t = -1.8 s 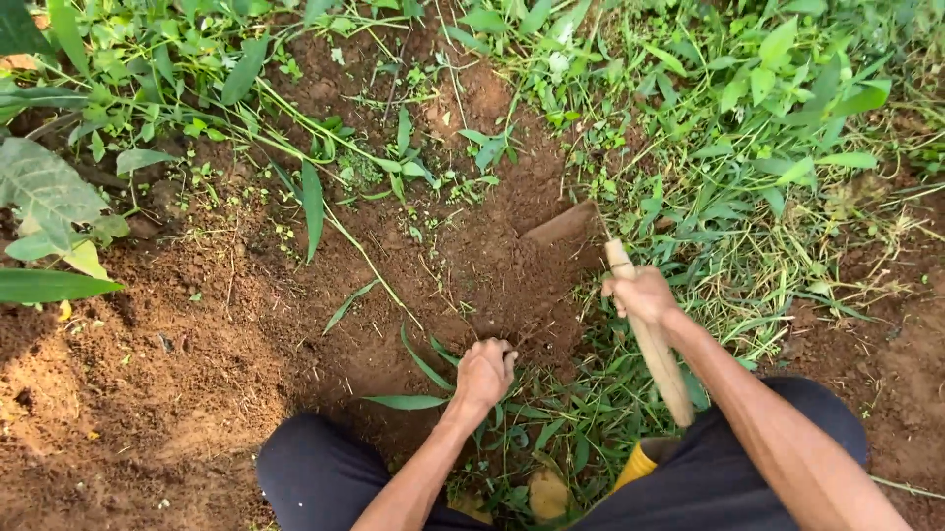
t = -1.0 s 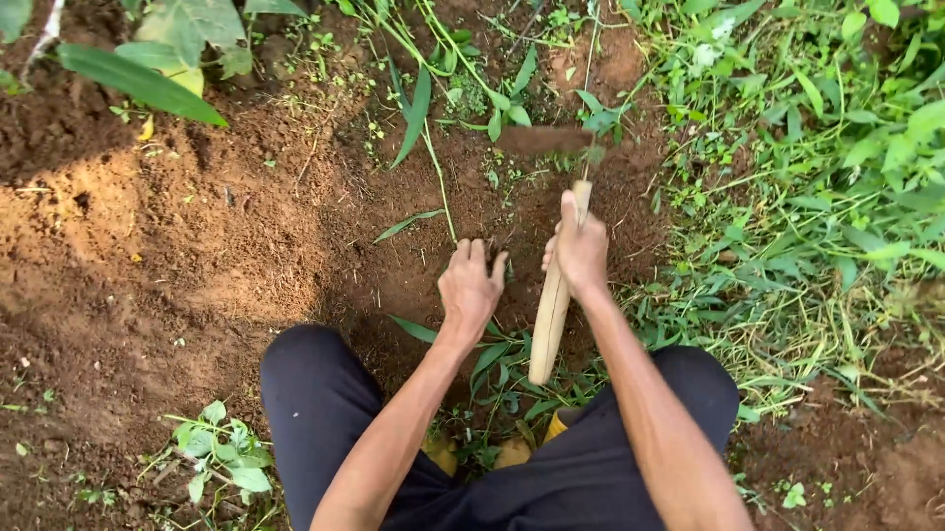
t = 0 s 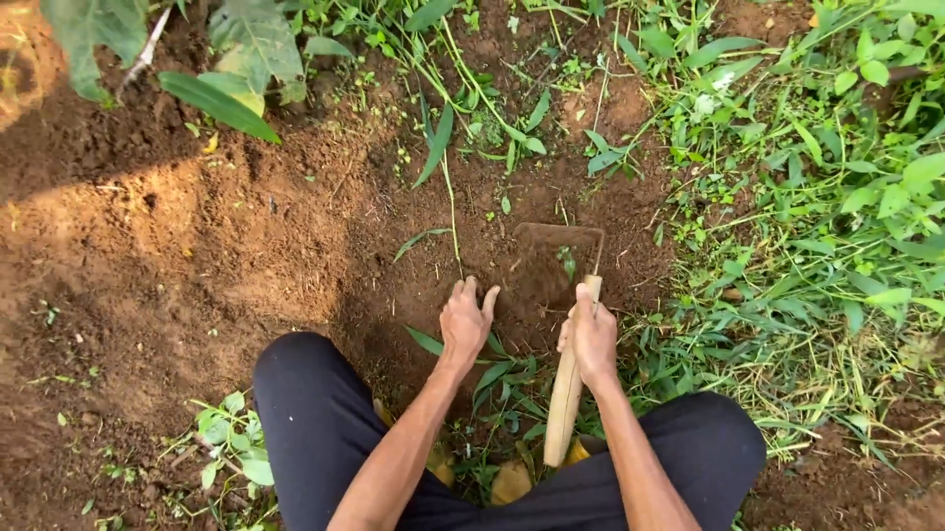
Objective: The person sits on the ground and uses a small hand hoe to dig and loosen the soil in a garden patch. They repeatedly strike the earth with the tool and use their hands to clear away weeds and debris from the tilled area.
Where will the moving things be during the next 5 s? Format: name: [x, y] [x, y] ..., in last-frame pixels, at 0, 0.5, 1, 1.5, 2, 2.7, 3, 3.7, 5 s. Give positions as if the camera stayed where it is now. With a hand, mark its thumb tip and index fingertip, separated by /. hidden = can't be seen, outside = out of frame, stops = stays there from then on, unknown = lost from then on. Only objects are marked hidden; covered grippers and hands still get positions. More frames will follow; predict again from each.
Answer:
hand hoe with wooden handle: [585, 302] [554, 261] [602, 278] [570, 310] [553, 314] [547, 346] [540, 316] [550, 321] [743, 365]
long thin grass stem with narrow leaves: [449, 189] [449, 189] [449, 189] [449, 189] [449, 189] [449, 189] [455, 193] [515, 258] hidden
left hand: [500, 292]/[478, 284] [474, 306]/[456, 301] [490, 301]/[466, 281] [505, 340]/[502, 332] [463, 318]/[461, 310] [459, 283]/[437, 265] [451, 275]/[444, 269] [467, 410]/[483, 423] [622, 367]/[637, 361]
right hand: [582, 290]/[569, 318] [550, 251]/[538, 272] [617, 251]/[579, 280] [572, 297]/[554, 323] [573, 294]/[536, 321] [544, 325]/[526, 355] [531, 296]/[519, 333] [545, 299]/[532, 322] [759, 345]/[712, 357]

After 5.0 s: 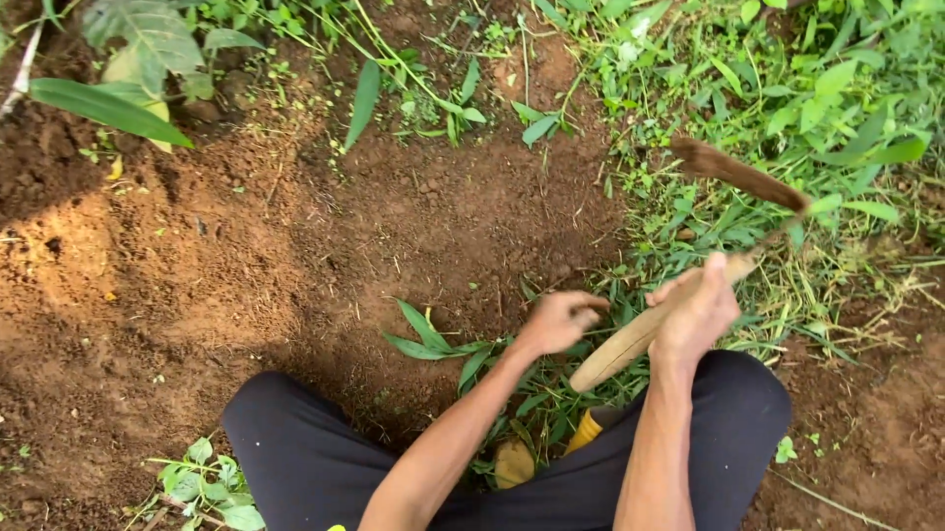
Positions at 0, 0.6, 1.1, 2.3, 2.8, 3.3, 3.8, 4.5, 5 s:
hand hoe with wooden handle: [712, 280] [570, 306] [576, 257] [530, 193] [559, 153] [559, 144] [505, 173] [594, 170] [615, 163]
pale green weed stem with leaves: [406, 71] [406, 71] [406, 71] [406, 71] [406, 71] [393, 64] [414, 163] hidden hidden
left hand: [597, 317]/[611, 308] [506, 358]/[515, 345] [502, 362]/[501, 337] [528, 308]/[515, 293] [447, 137]/[433, 115] [438, 114]/[435, 119] [464, 235]/[463, 237] [514, 258]/[503, 249] [534, 155]/[537, 154]
right hand: [723, 257]/[681, 280] [558, 311]/[574, 342] [551, 246]/[565, 281] [488, 228]/[502, 232] [530, 177]/[537, 172] [531, 176]/[536, 176] [483, 199]/[491, 202] [565, 175]/[572, 189] [601, 157]/[593, 186]

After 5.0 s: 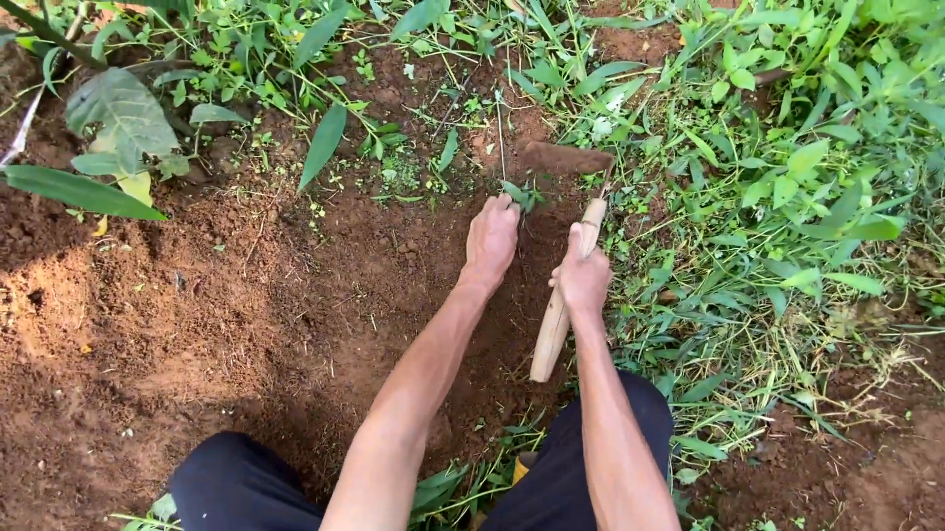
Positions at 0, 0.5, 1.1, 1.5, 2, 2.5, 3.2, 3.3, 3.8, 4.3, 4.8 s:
hand hoe with wooden handle: [585, 236] [556, 328] [551, 329] [561, 318] [554, 367] [555, 312] [603, 319] [603, 329] [615, 326] [577, 365] [634, 349]
small blue-green leafy sprig: [518, 195] [483, 306] [450, 354] [455, 356] [462, 359] hidden hidden hidden hidden hidden hidden
left hand: [508, 222]/[511, 221] [478, 317]/[475, 312] [466, 366]/[464, 355] [463, 357]/[477, 349] [453, 358]/[461, 345] [478, 463]/[474, 459] [528, 322]/[532, 286] [529, 327]/[531, 294] [542, 347]/[552, 332] [526, 324]/[529, 318] [571, 277]/[591, 263]
right hand: [570, 231]/[565, 255] [552, 319]/[532, 340] [542, 325]/[531, 352] [557, 306]/[540, 332] [547, 359]/[530, 386] [548, 300]/[533, 320] [598, 309]/[579, 328] [592, 321]/[574, 342] [614, 323]/[586, 339] [569, 360]/[555, 378] [629, 343]/[611, 351]

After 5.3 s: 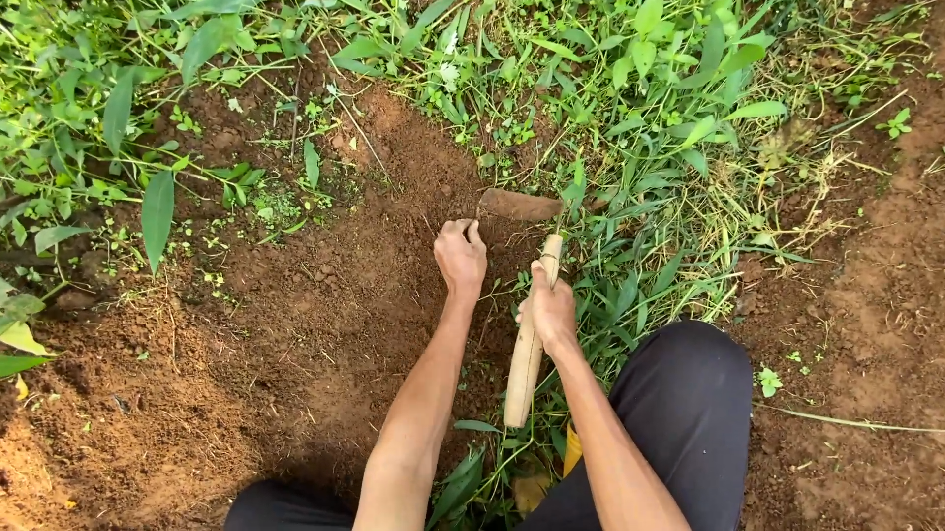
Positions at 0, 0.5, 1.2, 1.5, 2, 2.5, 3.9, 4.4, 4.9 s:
hand hoe with wooden handle: [543, 273] [565, 261] [543, 259] [537, 265] [547, 258] [535, 295] [538, 348] [523, 336] [516, 338]
left hand: [472, 226]/[472, 225] [469, 227]/[470, 225] [467, 231]/[469, 229] [467, 234]/[468, 230] [466, 232]/[465, 231] [469, 325]/[461, 323] [472, 321]/[477, 353] [481, 356]/[478, 377] [476, 358]/[475, 373]
right hand: [538, 271]/[530, 289] [557, 257]/[549, 275] [534, 261]/[527, 280] [526, 267]/[522, 290] [538, 255]/[528, 269] [529, 282]/[515, 305] [520, 350]/[523, 373] [506, 351]/[518, 360] [496, 352]/[515, 359]

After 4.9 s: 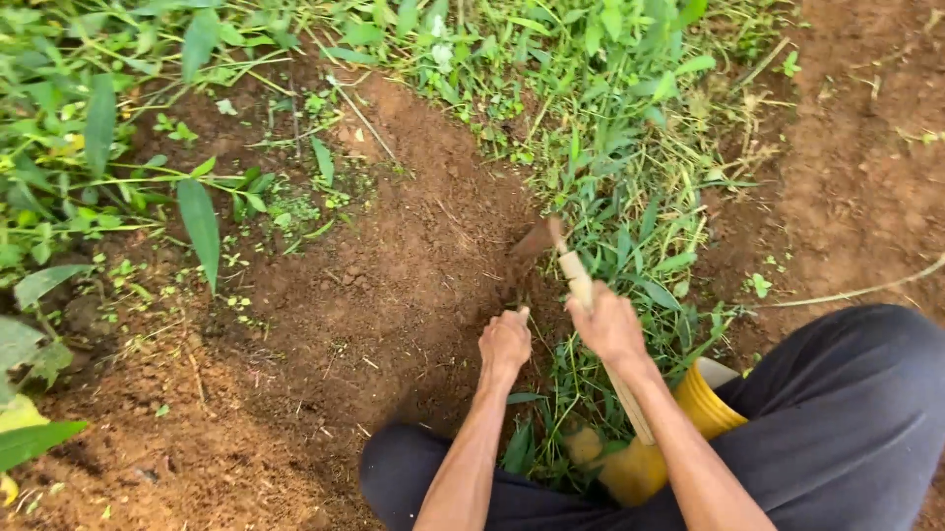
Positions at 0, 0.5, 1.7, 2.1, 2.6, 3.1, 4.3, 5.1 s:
hand hoe with wooden handle: [582, 288] [588, 276] [597, 280] [617, 231] [541, 254] [572, 304] [636, 324] [642, 287]
left hand: [536, 323]/[533, 340] [546, 338]/[533, 347] [526, 386]/[515, 401] [548, 361]/[519, 351] [506, 320]/[477, 322] [572, 382]/[553, 366] [615, 384]/[592, 380] [640, 362]/[618, 374]
right hand: [569, 305]/[583, 309] [581, 286]/[589, 296] [587, 297]/[606, 300] [607, 223]/[602, 242] [545, 259]/[534, 263] [568, 316]/[600, 332] [637, 349]/[656, 341] [648, 294]/[651, 285]

